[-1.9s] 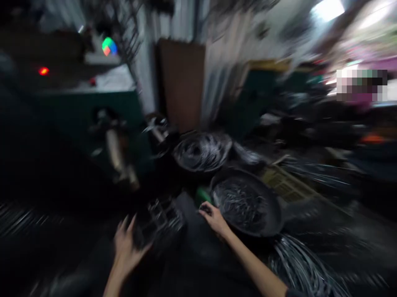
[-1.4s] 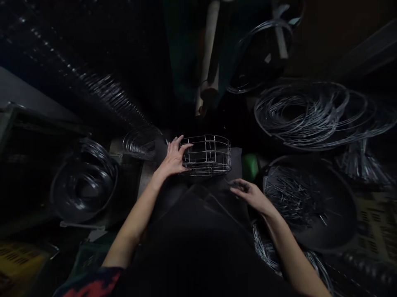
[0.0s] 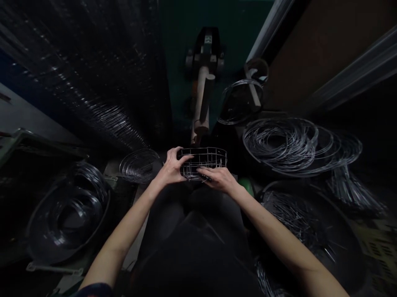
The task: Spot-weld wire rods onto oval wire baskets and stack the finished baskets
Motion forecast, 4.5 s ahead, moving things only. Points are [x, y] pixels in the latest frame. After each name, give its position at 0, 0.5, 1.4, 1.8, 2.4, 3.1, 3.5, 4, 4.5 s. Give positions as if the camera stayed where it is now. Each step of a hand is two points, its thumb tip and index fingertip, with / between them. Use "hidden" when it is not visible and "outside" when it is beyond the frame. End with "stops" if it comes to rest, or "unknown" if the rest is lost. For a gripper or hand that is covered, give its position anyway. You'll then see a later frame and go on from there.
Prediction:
oval wire basket: [203, 163] [202, 165] [203, 162] [203, 159] [201, 159] [201, 159] [198, 153] stops
left hand: [188, 177]/[192, 156] [189, 177]/[193, 156] [187, 173]/[192, 151] [188, 171]/[191, 148] [189, 171]/[191, 148] [186, 169]/[191, 146] [186, 162]/[190, 138] stops
right hand: [202, 178]/[196, 170] [201, 176]/[196, 169] [201, 171]/[196, 165] [200, 168]/[196, 161] [200, 168]/[195, 162] [199, 165]/[195, 159] [199, 156]/[194, 150] [205, 152]/[204, 151] [205, 152]/[203, 151]

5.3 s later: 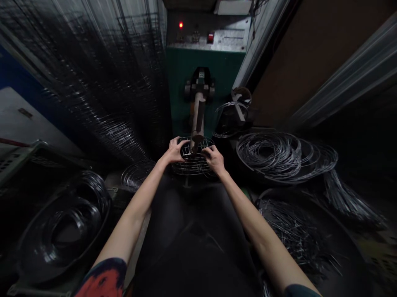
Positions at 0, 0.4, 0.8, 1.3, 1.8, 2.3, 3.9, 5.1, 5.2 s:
oval wire basket: [193, 157] [192, 155] [195, 154] [190, 163] [197, 173] [197, 170] [195, 163] hidden hidden
left hand: [185, 161]/[188, 141] [184, 162]/[187, 142] [184, 164]/[180, 139] [180, 169]/[171, 144] [190, 182]/[190, 165] [192, 179]/[192, 162] [192, 164]/[190, 148] unknown
right hand: [203, 153]/[201, 152] [202, 153]/[200, 152] [216, 153]/[212, 154] [226, 203]/[224, 200] [194, 178]/[193, 174] [199, 180]/[194, 174] [201, 161]/[198, 160] [266, 211]/[270, 211] [268, 209]/[271, 210]

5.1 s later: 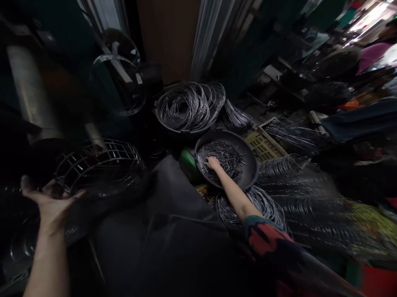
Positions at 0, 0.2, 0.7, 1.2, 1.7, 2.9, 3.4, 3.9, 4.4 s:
oval wire basket: hidden hidden hidden [134, 183] [124, 185] [108, 182] [108, 181] [103, 175] [97, 169]
right hand: [203, 161]/[205, 159] [204, 158]/[206, 157] [208, 149]/[208, 150] [195, 156]/[195, 152] [136, 196]/[127, 191] [117, 184]/[111, 182] [116, 181]/[109, 178] [106, 169]/[104, 166] [98, 156]/[105, 154]

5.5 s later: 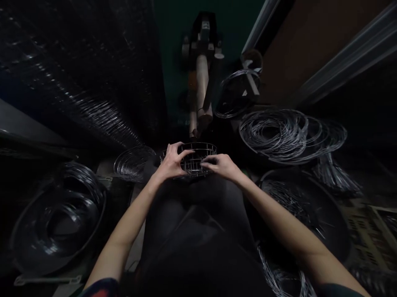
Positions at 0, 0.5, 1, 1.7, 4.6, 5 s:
oval wire basket: [195, 159] [197, 156] [196, 152] [194, 148] [204, 159] [202, 163]
left hand: [190, 173]/[193, 151] [192, 168]/[194, 146] [190, 165]/[193, 141] [190, 158]/[191, 135] [197, 164]/[193, 144] [195, 173]/[197, 155]
right hand: [201, 166]/[200, 165] [202, 166]/[197, 161] [201, 160]/[196, 156] [201, 151]/[196, 147] [239, 190]/[237, 190] [205, 170]/[204, 168]

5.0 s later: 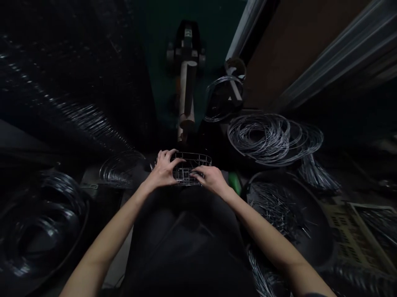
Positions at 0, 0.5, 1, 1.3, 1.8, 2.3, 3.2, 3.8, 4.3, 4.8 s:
oval wire basket: [189, 168] [190, 159] [189, 156] [188, 155] [183, 148] [181, 142] [186, 162] [189, 163] [188, 157] [186, 159]
left hand: [182, 179]/[184, 161] [179, 172]/[180, 150] [177, 167]/[178, 145] [178, 164]/[177, 142] [176, 154]/[175, 133] [167, 158]/[156, 130] [180, 175]/[178, 152] [181, 175]/[180, 152] [181, 170]/[179, 147] [180, 170]/[178, 146]
right hand: [192, 176]/[191, 174] [190, 169]/[184, 165] [188, 163]/[183, 159] [193, 159]/[183, 157] [191, 146]/[192, 146] [224, 167]/[216, 169] [188, 175]/[182, 165] [191, 172]/[185, 162] [194, 166]/[184, 159] [189, 163]/[182, 156]

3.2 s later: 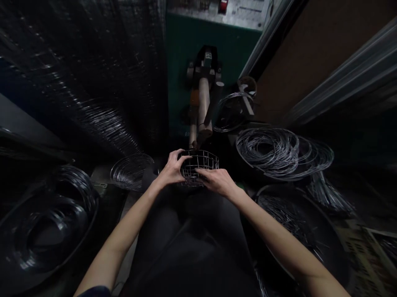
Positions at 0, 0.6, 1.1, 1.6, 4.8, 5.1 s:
right hand: [199, 180]/[194, 171] [202, 178]/[196, 168] [205, 173]/[196, 165] [201, 169]/[194, 162] [274, 214]/[275, 210] [274, 205]/[272, 207]

